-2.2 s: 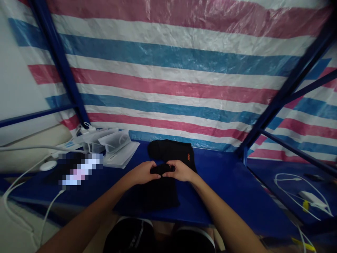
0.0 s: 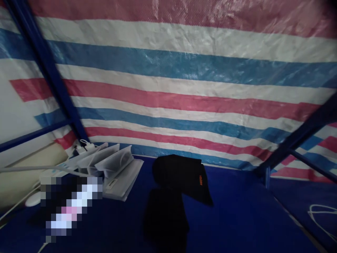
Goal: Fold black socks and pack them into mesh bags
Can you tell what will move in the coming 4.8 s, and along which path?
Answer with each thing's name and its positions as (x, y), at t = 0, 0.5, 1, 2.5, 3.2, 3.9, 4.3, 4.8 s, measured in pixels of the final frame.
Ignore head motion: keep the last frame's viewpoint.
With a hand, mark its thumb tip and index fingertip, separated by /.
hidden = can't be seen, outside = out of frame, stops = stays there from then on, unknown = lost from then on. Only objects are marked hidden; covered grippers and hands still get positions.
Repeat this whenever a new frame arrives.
plain black sock: (165, 219) (165, 219) (169, 222) (172, 211) (174, 200) (175, 193) (177, 191) (175, 199)
translucent mesh bag with label: (126, 179) (126, 179) (126, 179) (126, 179) (126, 179) (129, 176) (182, 189) (174, 184)

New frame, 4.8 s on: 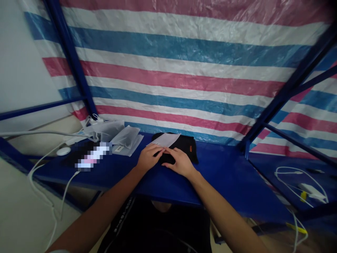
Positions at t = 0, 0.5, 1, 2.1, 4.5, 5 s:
plain black sock: (167, 159) (169, 156) (172, 149) (171, 155) hidden hidden
translucent mesh bag with label: (165, 141) (169, 140) (169, 138) (156, 140) (165, 154) (164, 155)
left hand: (163, 150)/(165, 150) (164, 151)/(169, 149) (156, 145)/(160, 144) (151, 149)/(157, 138) (93, 143)/(88, 150) (99, 143)/(92, 145)
right hand: (163, 165)/(163, 147) (166, 160)/(166, 147) (182, 149)/(185, 141) (176, 156)/(179, 142) (171, 152)/(171, 157) (170, 153)/(171, 158)

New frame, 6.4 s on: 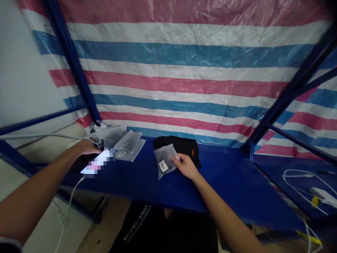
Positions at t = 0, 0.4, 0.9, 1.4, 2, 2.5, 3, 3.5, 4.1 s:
black sock with orange logo: (182, 147) (182, 147) (182, 147) (182, 147) (182, 147) (182, 147) (182, 147) (174, 146) (169, 184)
translucent mesh bag with label: (167, 160) (163, 160) (168, 149) (171, 143) (174, 144) (175, 146) (141, 137) stops
left hand: (100, 148)/(97, 143) (119, 153)/(112, 157) (159, 142)/(160, 142) (168, 147)/(171, 146) (169, 147)/(171, 147) (167, 145)/(166, 142) (137, 136)/(136, 133) (170, 160)/(170, 152) (143, 199)/(155, 191)
right hand: (172, 158)/(173, 164) (172, 161)/(170, 160) (181, 152)/(176, 152) (178, 151)/(175, 143) (179, 147)/(176, 146) (189, 143)/(189, 142) (179, 152)/(179, 148) (181, 165)/(180, 156) (207, 212)/(197, 207)

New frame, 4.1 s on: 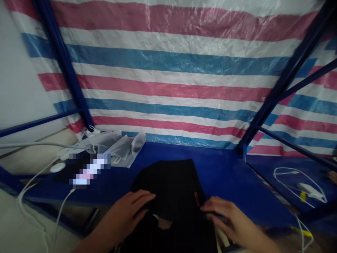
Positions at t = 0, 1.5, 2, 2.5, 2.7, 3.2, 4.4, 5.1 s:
black sock with orange logo: (171, 188) (179, 175) (178, 164) (178, 155) (177, 145) (176, 151) (178, 157) (175, 155)
left hand: (143, 207)/(155, 197) (169, 193)/(176, 183) (176, 153)/(174, 154) (172, 153)/(171, 148) (169, 156)/(172, 152) (175, 157)/(174, 156) (174, 154)/(176, 154) (176, 155)/(176, 152)
right hand: (209, 216)/(199, 211) (162, 182)/(158, 165) (179, 154)/(181, 151) (183, 153)/(182, 147) (182, 160)/(180, 157) (179, 154)/(180, 152) (179, 154)/(181, 156) (172, 165)/(177, 156)

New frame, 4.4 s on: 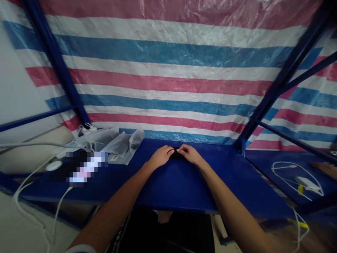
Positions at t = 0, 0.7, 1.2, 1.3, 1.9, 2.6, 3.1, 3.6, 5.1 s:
black sock with orange logo: (175, 154) (174, 152) (169, 156) (169, 156) (170, 153) (177, 153) (181, 147) (175, 156) (181, 152)
translucent mesh bag with label: (124, 157) (124, 157) (123, 155) (122, 154) (136, 153) (172, 141) (174, 141) (164, 144) (174, 142)
left hand: (173, 151)/(174, 151) (174, 152)/(175, 148) (131, 163)/(134, 158) (125, 163)/(131, 160) (130, 147)/(131, 145) (174, 147)/(178, 145) (169, 145)/(172, 143) (173, 148)/(177, 148) (164, 149)/(172, 140)
right hand: (178, 150)/(180, 152) (171, 162)/(176, 153) (170, 163)/(179, 155) (170, 163)/(179, 155) (170, 160)/(180, 153) (173, 161)/(175, 143) (180, 154)/(183, 143) (171, 162)/(174, 149) (183, 152)/(185, 142)

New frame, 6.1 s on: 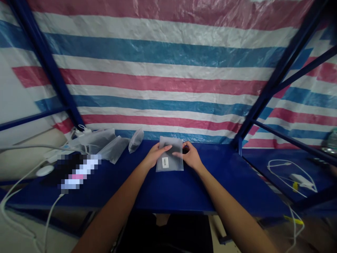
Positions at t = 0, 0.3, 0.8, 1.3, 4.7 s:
translucent mesh bag with label: (170, 155) (170, 153) (168, 151) (174, 145) (135, 152)
filled translucent mesh bag: (98, 139) (98, 139) (98, 139) (98, 139) (113, 197)
left hand: (171, 146)/(170, 144) (170, 144)/(169, 144) (170, 145)/(168, 143) (168, 148)/(164, 140) (92, 194)/(92, 186)
right hand: (174, 153)/(183, 150) (176, 150)/(180, 148) (173, 155)/(176, 160) (186, 147)/(183, 150) (166, 165)/(164, 156)

